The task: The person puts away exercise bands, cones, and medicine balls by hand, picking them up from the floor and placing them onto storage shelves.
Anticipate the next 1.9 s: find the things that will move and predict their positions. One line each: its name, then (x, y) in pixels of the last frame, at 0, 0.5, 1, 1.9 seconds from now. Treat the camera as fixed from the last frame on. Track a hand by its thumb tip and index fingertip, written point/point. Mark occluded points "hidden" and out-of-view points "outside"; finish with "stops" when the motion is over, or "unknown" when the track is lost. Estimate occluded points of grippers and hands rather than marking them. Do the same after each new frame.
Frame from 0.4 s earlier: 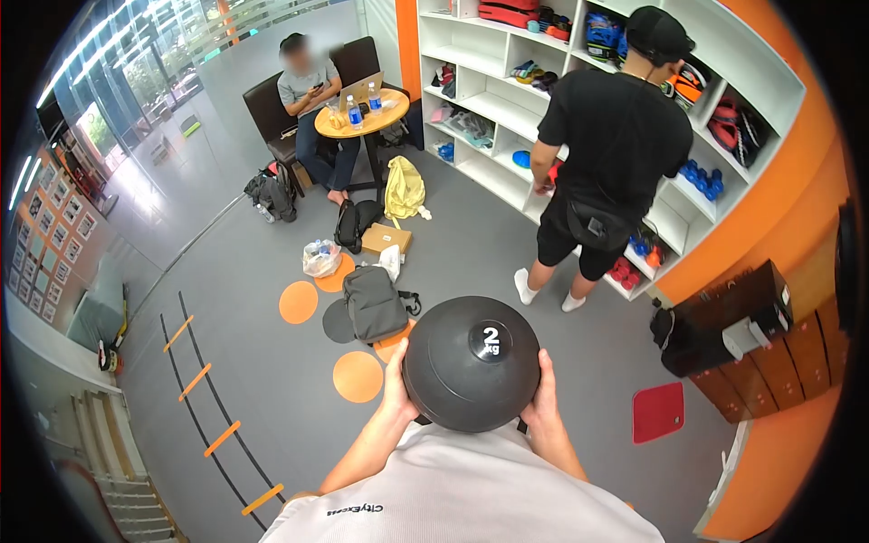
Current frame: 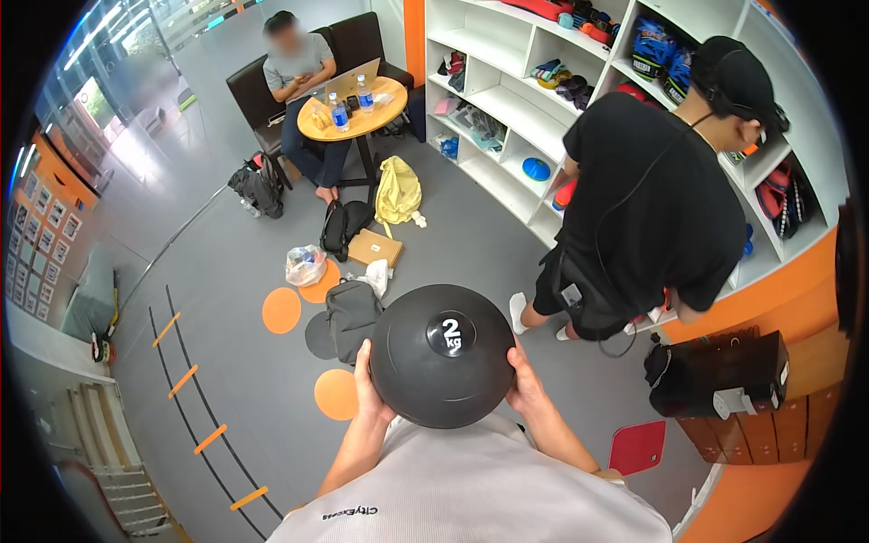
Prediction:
black 2 kg medicine ball: (443, 356) (489, 171) (515, 139) (552, 115)
left hand: (363, 343)/(399, 337) (438, 142)/(461, 160) (483, 126)/(494, 145) (539, 104)/(538, 120)
right hand: (513, 351)/(496, 325) (538, 173)/(529, 181) (548, 127)/(541, 140) (568, 103)/(571, 109)

